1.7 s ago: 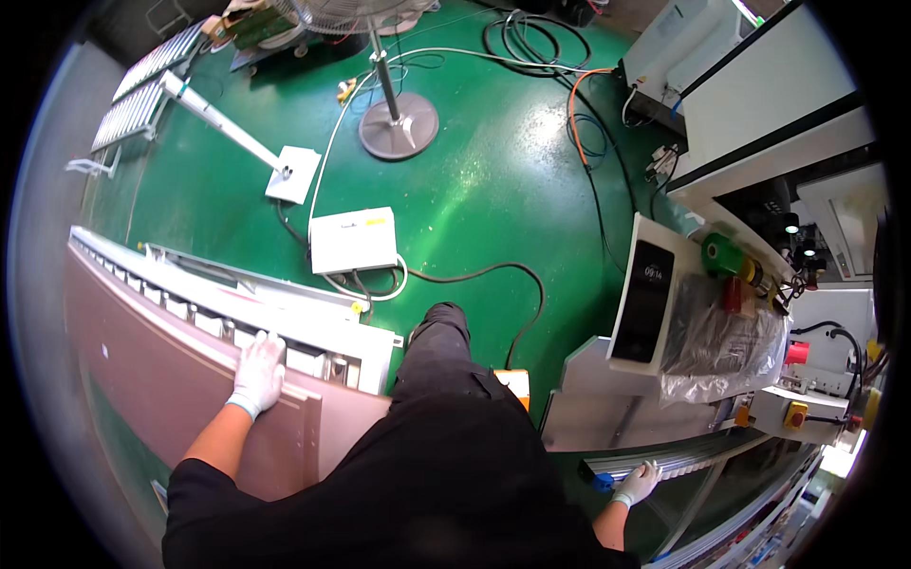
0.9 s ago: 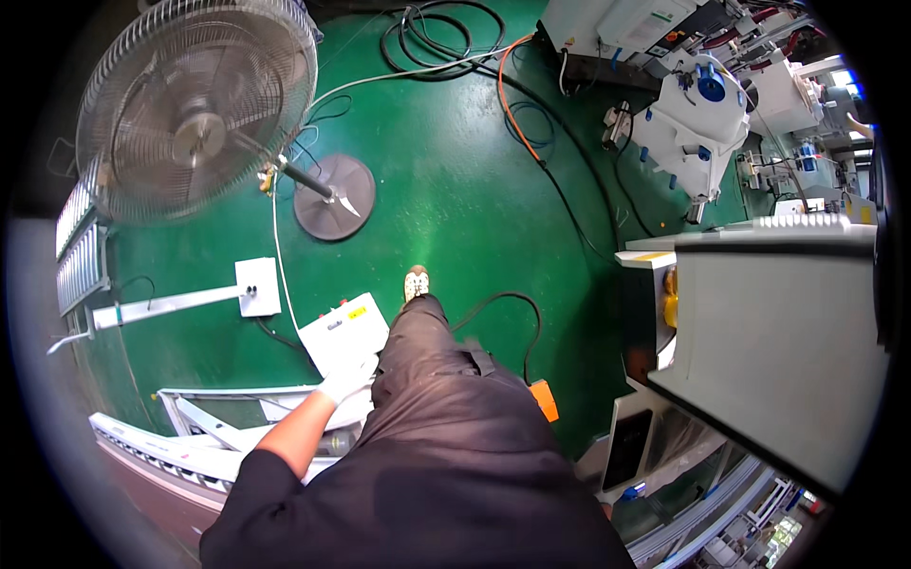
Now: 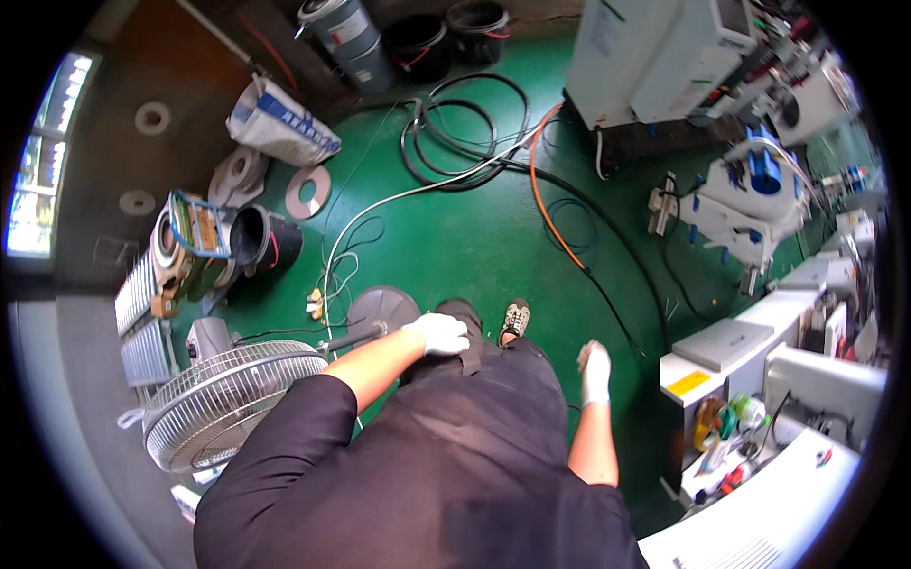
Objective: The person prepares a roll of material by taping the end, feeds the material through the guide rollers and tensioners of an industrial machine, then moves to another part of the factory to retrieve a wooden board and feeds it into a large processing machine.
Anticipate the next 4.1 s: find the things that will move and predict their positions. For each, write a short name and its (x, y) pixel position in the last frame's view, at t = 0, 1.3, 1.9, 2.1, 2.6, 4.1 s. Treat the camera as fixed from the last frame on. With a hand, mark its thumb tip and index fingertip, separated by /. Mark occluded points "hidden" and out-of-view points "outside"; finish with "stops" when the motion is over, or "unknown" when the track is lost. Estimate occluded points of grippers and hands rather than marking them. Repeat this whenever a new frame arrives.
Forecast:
left hand: (466, 341)/(459, 335) (288, 271)/(299, 279) (222, 291)/(233, 296) (235, 324)/(245, 331) (184, 319)/(190, 324) (186, 310)/(190, 295)
right hand: (590, 345)/(584, 353) (302, 121)/(306, 125) (274, 202)/(281, 201) (262, 214)/(270, 212) (181, 247)/(187, 249) (183, 333)/(193, 336)

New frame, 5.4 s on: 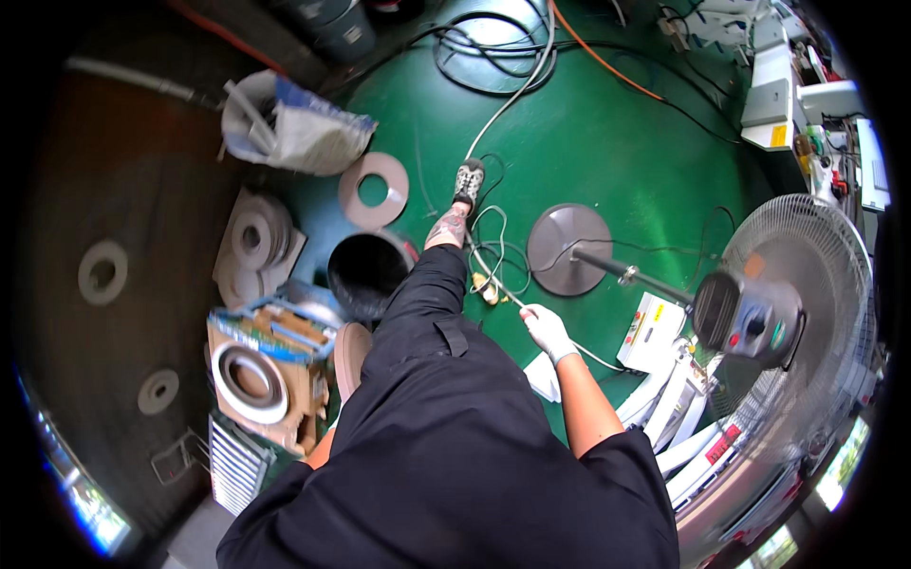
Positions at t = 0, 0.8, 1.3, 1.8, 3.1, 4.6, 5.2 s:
brown edge banding roll: (352, 363) (490, 8) outside outside (827, 82) (828, 100) (831, 100)
left hand: (353, 378)/(372, 391) (481, 2)/(475, 20) outside/(601, 4) outside (822, 78)/(813, 84) (824, 82)/(824, 86) (826, 87)/(820, 88)
right hand: (523, 314)/(524, 314) (640, 168)/(631, 181) (705, 122)/(700, 126) (769, 114)/(765, 114) (819, 82)/(817, 99) (798, 132)/(797, 133) (816, 122)/(817, 126)

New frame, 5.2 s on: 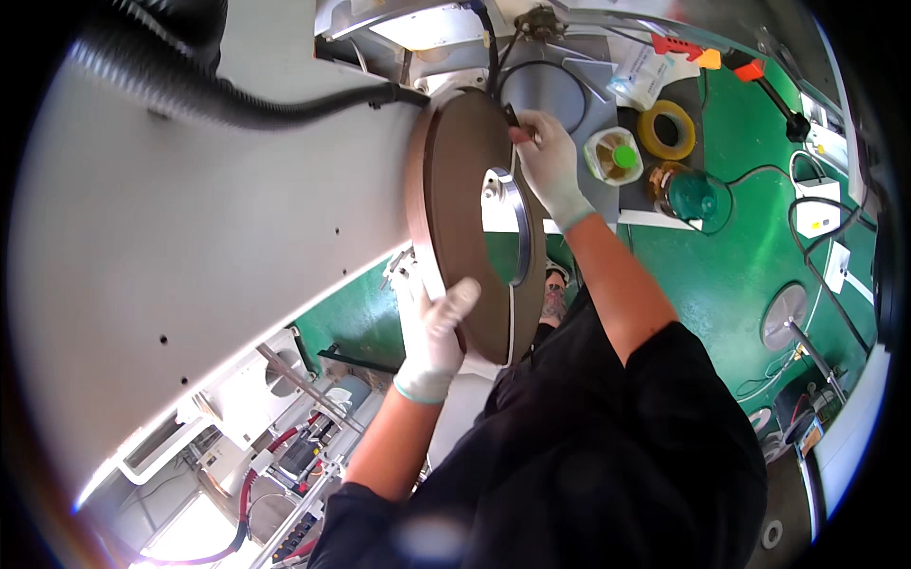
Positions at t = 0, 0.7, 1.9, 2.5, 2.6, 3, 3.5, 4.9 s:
brown edge banding roll: (473, 228) (546, 243) (549, 253) (549, 260) (537, 261) (513, 261) (494, 258) (524, 277)
small metal knife: (512, 117) (608, 356) (600, 351) (620, 328) (617, 334) (571, 363) (555, 372) hidden
white binding strap: (512, 159) hidden (553, 213) (555, 218) (550, 206) (537, 199) (532, 201) (523, 235)
white binding strap: (511, 324) (566, 270) (568, 288) (559, 295) (546, 302) (534, 299) (518, 305) hidden
left hand: (458, 282)/(454, 251) (558, 230)/(547, 204) (539, 242)/(552, 230) (530, 250)/(545, 237) (512, 260)/(529, 237) (481, 282)/(509, 250) (469, 283)/(499, 246) (533, 297)/(523, 256)
right hand: (519, 135)/(521, 121) (597, 355)/(603, 346) (591, 368)/(598, 346) (611, 340)/(618, 326) (603, 348)/(610, 332) (562, 358)/(551, 361) (553, 348)/(539, 358) (593, 358)/(599, 353)

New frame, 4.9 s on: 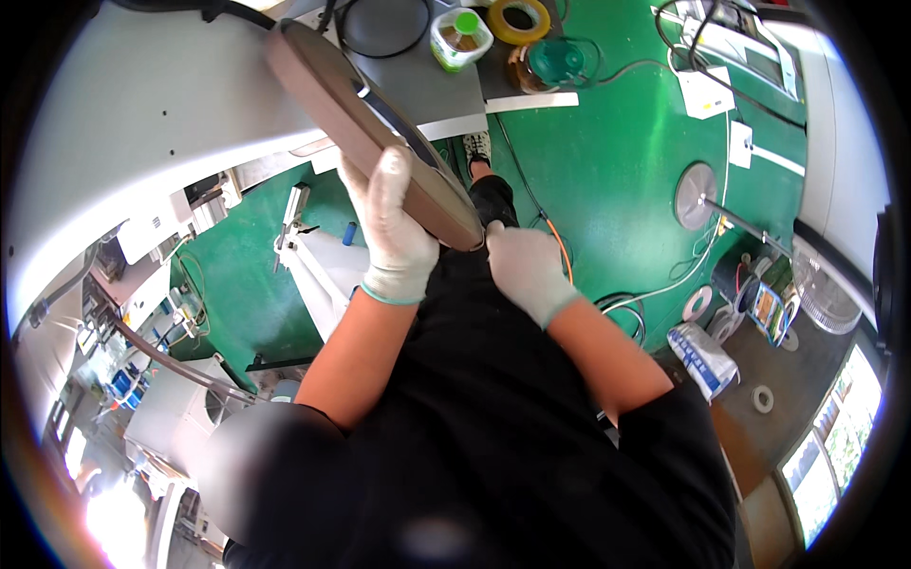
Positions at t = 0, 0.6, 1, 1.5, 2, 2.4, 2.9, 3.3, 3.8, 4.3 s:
brown edge banding roll: (377, 138) (356, 144) (345, 156) (349, 159) (348, 160) (352, 153) (352, 147) (353, 183) (386, 163) (451, 306)
small metal knife: hidden (410, 122) (400, 91) (389, 59) (381, 34) (381, 34) (381, 34) (381, 34) hidden hidden
white binding strap: (362, 88) (362, 70) (351, 78) (340, 33) outside outside (321, 1) hidden hidden hidden
white binding strap: hidden (433, 210) (439, 209) (446, 208) (436, 211) (431, 209) (420, 232) (411, 250) (401, 273) hidden
left hand: (390, 146)/(374, 124) (328, 188)/(350, 150) (377, 225)/(374, 174) (382, 237)/(368, 172) (372, 244)/(363, 176) (349, 221)/(356, 169) (350, 185)/(340, 146) (369, 227)/(348, 174) (421, 230)/(375, 181) (491, 320)/(447, 297)
right hand: (500, 245)/(505, 239) (426, 142)/(432, 143) (362, 119)/(378, 119) (392, 128)/(400, 123) (404, 64)/(394, 61) outside/(372, 13) (424, 120)/(418, 131) (395, 127)/(399, 135) (426, 178)/(418, 195) (428, 252)/(425, 273)

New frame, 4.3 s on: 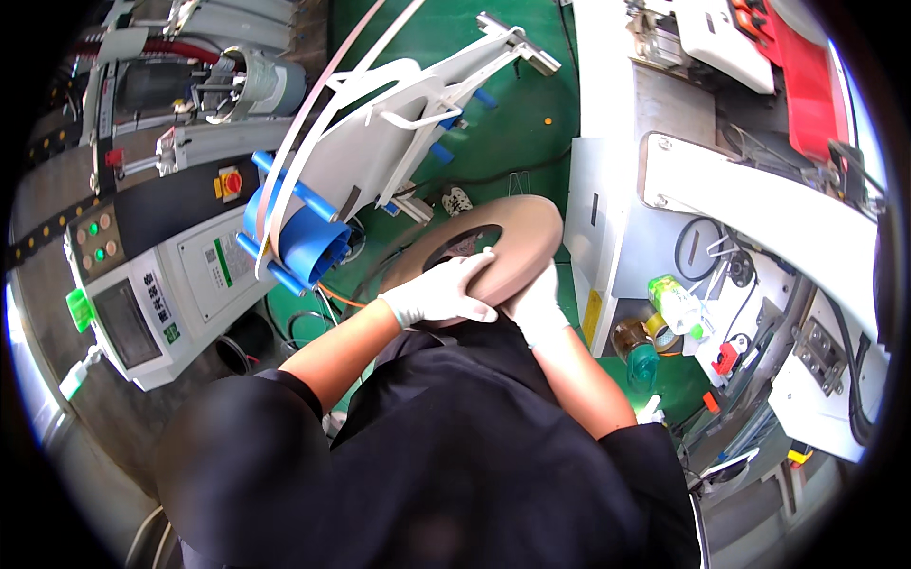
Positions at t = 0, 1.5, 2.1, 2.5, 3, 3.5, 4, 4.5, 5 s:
brown edge banding roll: (480, 256) (374, 255) (384, 242) (374, 260) (375, 244) (364, 259) (368, 248) (377, 237) (376, 222)
leftover brown edge banding strip: (335, 100) (335, 100) (330, 56) outside (605, 26) outside stops
white hinged reel guard with handle: (427, 114) (410, 96) (400, 78) (400, 78) (400, 78) (400, 78) (387, 80) (497, 7) outside
left hand: (491, 318)/(489, 252) (386, 290)/(379, 273) (397, 264)/(395, 250) (384, 269)/(386, 259) (384, 286)/(377, 265) (379, 295)/(369, 275) (388, 291)/(379, 273) (395, 273)/(384, 257) (398, 262)/(385, 244)
right hand: (540, 243)/(511, 228) (371, 103)/(377, 85) outside unknown

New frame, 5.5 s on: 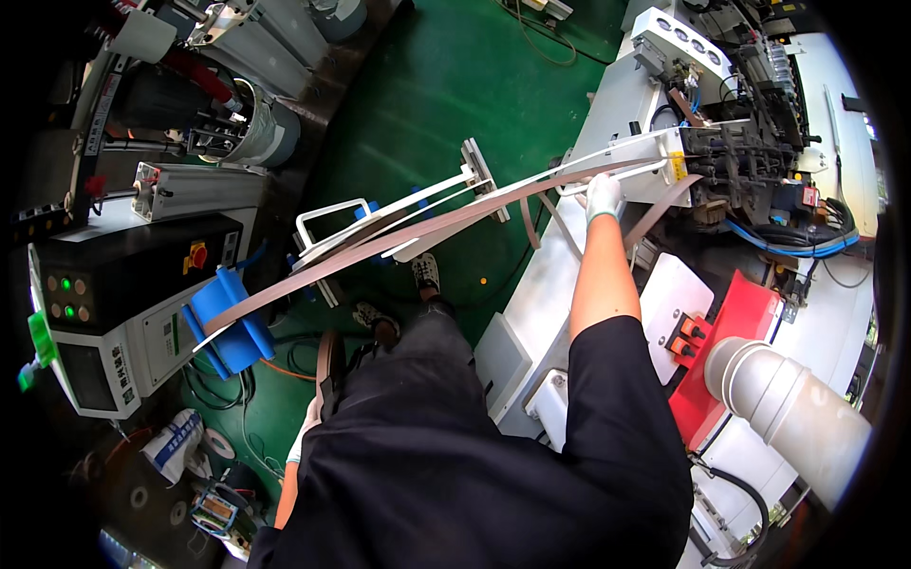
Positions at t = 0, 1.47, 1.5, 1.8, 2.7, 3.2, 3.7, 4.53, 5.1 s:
brown edge banding roll: (329, 373) (357, 387) (355, 391) (333, 393) (336, 341) (336, 387) (293, 397) (380, 368) (368, 305)
white hinged reel guard with handle: (569, 182) (503, 125) stops
thin black roll core ring: hidden hidden hidden (377, 233) (552, 463) (548, 457) (548, 457) (548, 457) hidden
left hand: (328, 415)/(318, 391) (351, 426)/(353, 413) (352, 434)/(352, 416) (322, 445)/(320, 413) (300, 380)/(318, 336) (287, 452)/(306, 377) (296, 423)/(303, 338) (329, 328)/(362, 327) (297, 309)/(333, 291)
right hand: (601, 168)/(593, 171) (385, 198)/(375, 201) (385, 201)/(378, 202) (390, 222)/(389, 225) (534, 440)/(543, 438) (368, 347)/(367, 339) (338, 404)/(331, 394) (469, 409)/(436, 373) (449, 285)/(416, 275)

